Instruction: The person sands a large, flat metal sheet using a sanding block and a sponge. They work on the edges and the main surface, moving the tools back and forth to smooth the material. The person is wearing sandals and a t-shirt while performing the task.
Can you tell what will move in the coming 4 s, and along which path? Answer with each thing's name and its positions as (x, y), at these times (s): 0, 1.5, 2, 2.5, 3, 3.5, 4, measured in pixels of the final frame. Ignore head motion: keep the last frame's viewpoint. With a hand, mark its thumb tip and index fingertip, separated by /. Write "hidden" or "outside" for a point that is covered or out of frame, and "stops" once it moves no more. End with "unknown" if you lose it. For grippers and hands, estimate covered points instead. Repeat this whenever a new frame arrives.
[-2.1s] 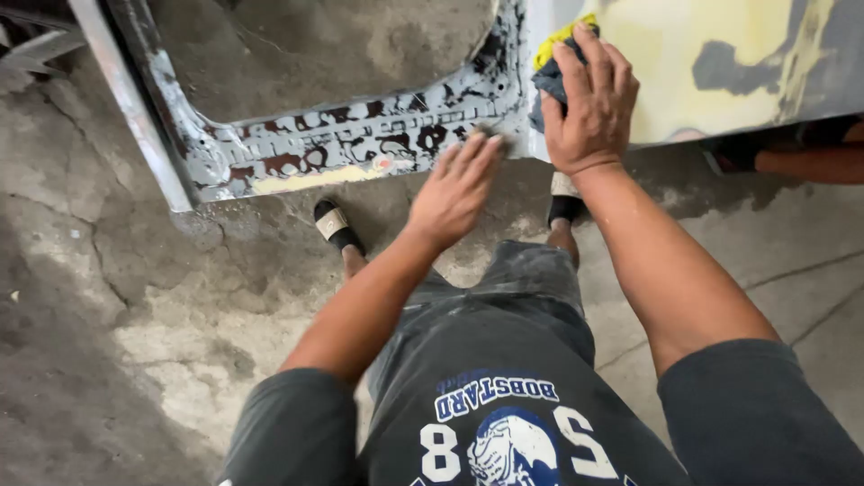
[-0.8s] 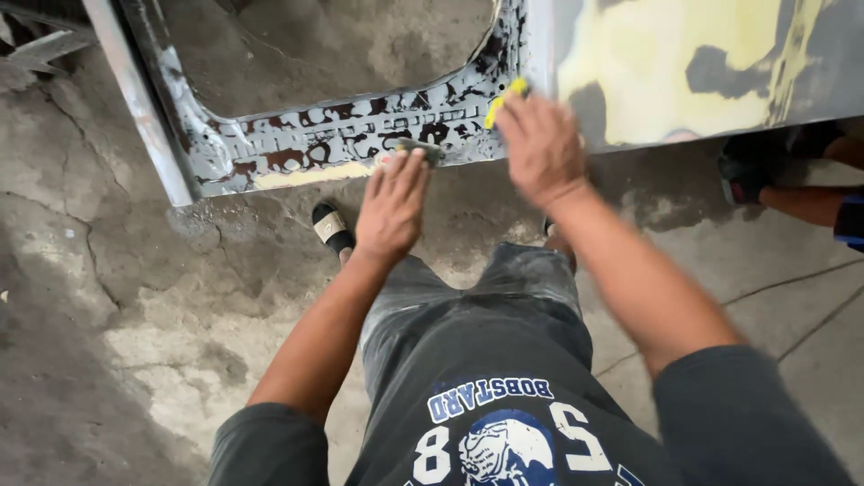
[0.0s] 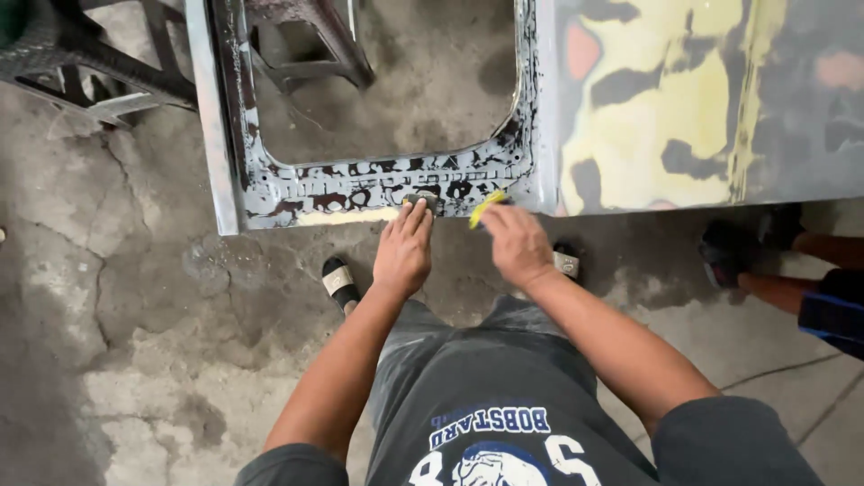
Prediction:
dark sanding block: (423, 204) (472, 239) (475, 243) (472, 247) (471, 239) (474, 226) (472, 185)
gray and yellow sponge cloth: (489, 208) (510, 269) (516, 267) (511, 275) (513, 268) (499, 270) (474, 246)
left hand: (423, 237)/(426, 210) (459, 243)/(457, 200) (460, 248)/(462, 225) (460, 255)/(463, 224) (457, 244)/(457, 215) (459, 221)/(463, 218) (479, 244)/(475, 222)
right hand: (496, 228)/(481, 212) (490, 241)/(491, 242) (492, 246)/(502, 241) (487, 249)/(493, 246) (489, 245)/(491, 237) (489, 240)/(484, 233) (488, 209)/(482, 215)

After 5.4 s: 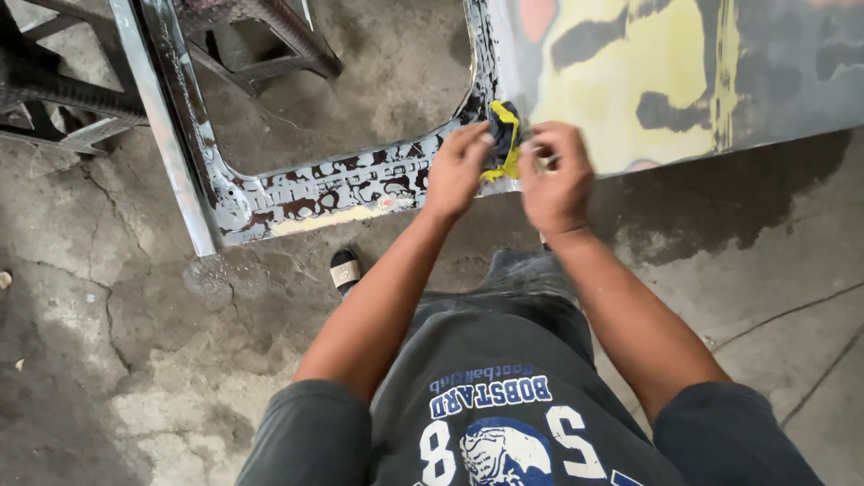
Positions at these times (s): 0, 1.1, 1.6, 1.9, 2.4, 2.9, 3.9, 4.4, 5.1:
dark sanding block: (543, 158) (420, 159) (417, 165) (418, 171) (425, 125) (443, 125) (465, 102) (469, 101) (457, 119)
gray and yellow sponge cloth: (502, 139) (462, 184) (460, 95) (465, 119) (526, 55) (534, 41) (510, 57) (527, 46) (526, 45)
left hand: (493, 146)/(488, 129) (429, 190)/(416, 160) (424, 189)/(398, 146) (428, 191)/(408, 159) (433, 137)/(417, 111) (448, 130)/(437, 111) (472, 104)/(460, 96) (477, 102)/(461, 97) (456, 124)/(443, 113)
right hand: (525, 148)/(537, 139) (471, 209)/(451, 184) (454, 115)/(452, 107) (475, 141)/(468, 137) (521, 68)/(531, 55) (523, 73)/(538, 44) (502, 83)/(513, 53) (517, 72)/(532, 47) (515, 69)/(530, 41)

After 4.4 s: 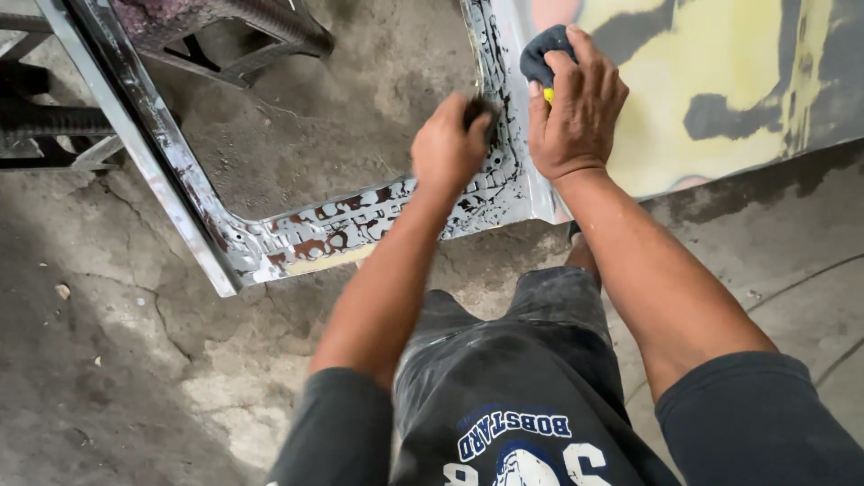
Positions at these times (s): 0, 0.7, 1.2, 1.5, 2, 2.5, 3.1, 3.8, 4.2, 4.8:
dark sanding block: (479, 117) (467, 144) (459, 150) (478, 123) (471, 139) (449, 158) (456, 139) (458, 143) (474, 122) (451, 154)
left hand: (489, 118)/(469, 114) (467, 150)/(451, 138) (471, 153)/(457, 141) (479, 130)/(462, 118) (471, 139)/(457, 130) (453, 159)/(441, 147) (468, 146)/(450, 136) (463, 148)/(445, 133) (483, 125)/(462, 118) (462, 152)/(441, 138)
right hand: (535, 89)/(551, 59) (532, 86)/(549, 53) (533, 90)/(548, 56) (536, 89)/(549, 52) (532, 87)/(548, 55) (533, 91)/(548, 60) (533, 92)/(548, 58) (531, 89)/(548, 54) (530, 88)/(547, 52) (521, 97)/(528, 51)

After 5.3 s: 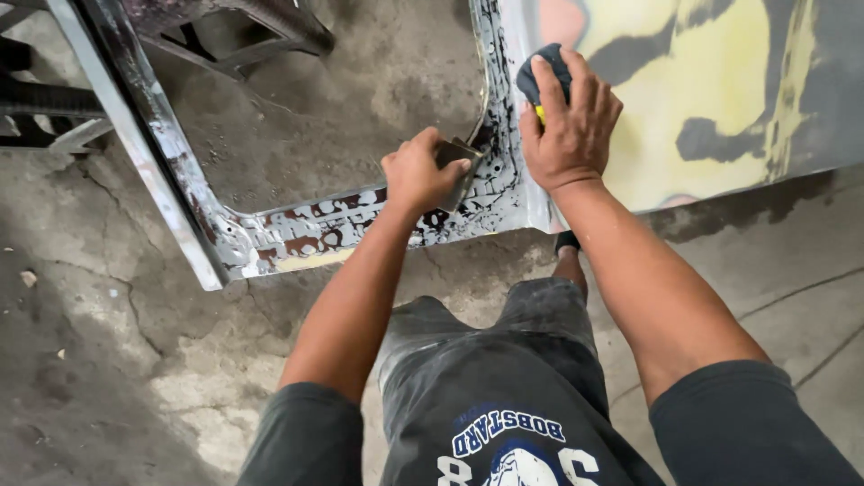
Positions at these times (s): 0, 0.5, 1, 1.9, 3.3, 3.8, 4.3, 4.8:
dark sanding block: (456, 166) (464, 154) (410, 149) (442, 166) (462, 155) (440, 171) (446, 166) (452, 151)
left hand: (471, 164)/(446, 148) (476, 151)/(452, 141) (421, 145)/(415, 134) (455, 166)/(442, 161) (471, 157)/(459, 148) (455, 175)/(439, 167) (457, 170)/(439, 162) (465, 153)/(447, 148)

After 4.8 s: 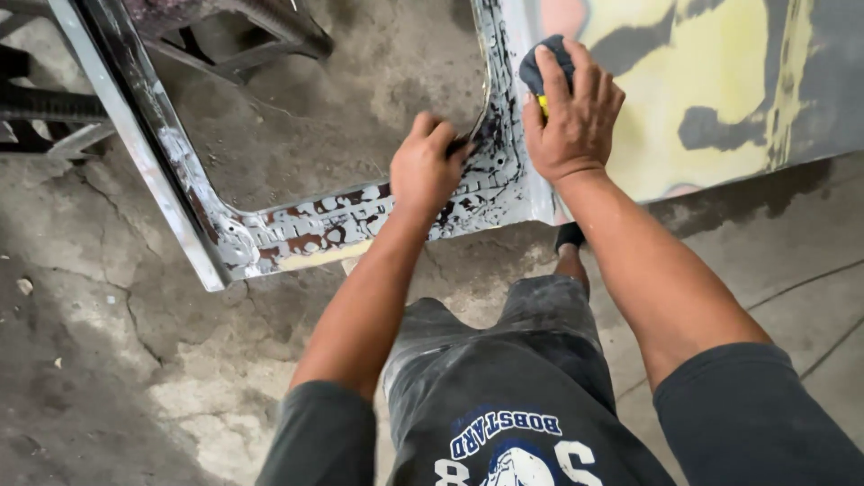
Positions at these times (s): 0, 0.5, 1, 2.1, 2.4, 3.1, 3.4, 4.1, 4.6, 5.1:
dark sanding block: (458, 144) (458, 142) (441, 158) (467, 145) (480, 131) (430, 170) (452, 144) (381, 205) (379, 206) (442, 163)
gray and yellow sponge cloth: (544, 69) (544, 68) (545, 69) (544, 69) (543, 68) (543, 64) (541, 68) (414, 207) (412, 204) (505, 137)
left hand: (470, 146)/(452, 141) (470, 143)/(453, 138) (452, 159)/(435, 154) (476, 151)/(458, 146) (495, 133)/(477, 125) (448, 174)/(422, 166) (465, 146)/(444, 145) (389, 200)/(374, 203) (388, 201)/(370, 200) (448, 167)/(437, 157)
right hand: (528, 100)/(543, 51) (532, 99)/(544, 48) (528, 97)/(543, 47) (530, 100)/(543, 48) (532, 100)/(544, 48) (527, 95)/(545, 49) (534, 99)/(543, 56) (419, 215)/(406, 197) (432, 204)/(413, 193) (505, 161)/(497, 127)

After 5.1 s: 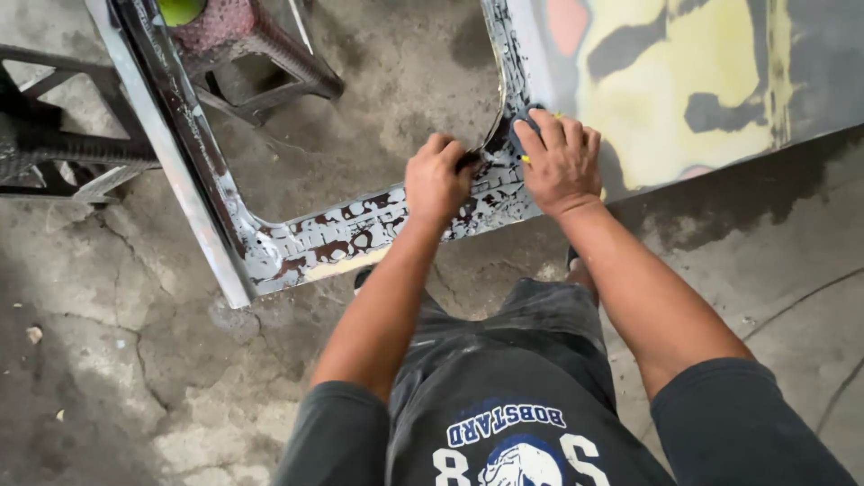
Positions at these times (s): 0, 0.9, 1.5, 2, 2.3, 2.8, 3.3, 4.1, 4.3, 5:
dark sanding block: (467, 161) (442, 180) (485, 156) (477, 158) (477, 158) (449, 171) (459, 164) (471, 154) (449, 170) (457, 174)
left hand: (473, 165)/(462, 155) (453, 189)/(442, 179) (492, 160)/(482, 154) (486, 167)/(476, 151) (483, 163)/(472, 157) (461, 179)/(447, 170) (470, 167)/(456, 162) (477, 156)/(467, 153) (462, 172)/(450, 166) (468, 179)/(458, 168)
right hand: (527, 157)/(518, 123) (515, 164)/(505, 142) stops

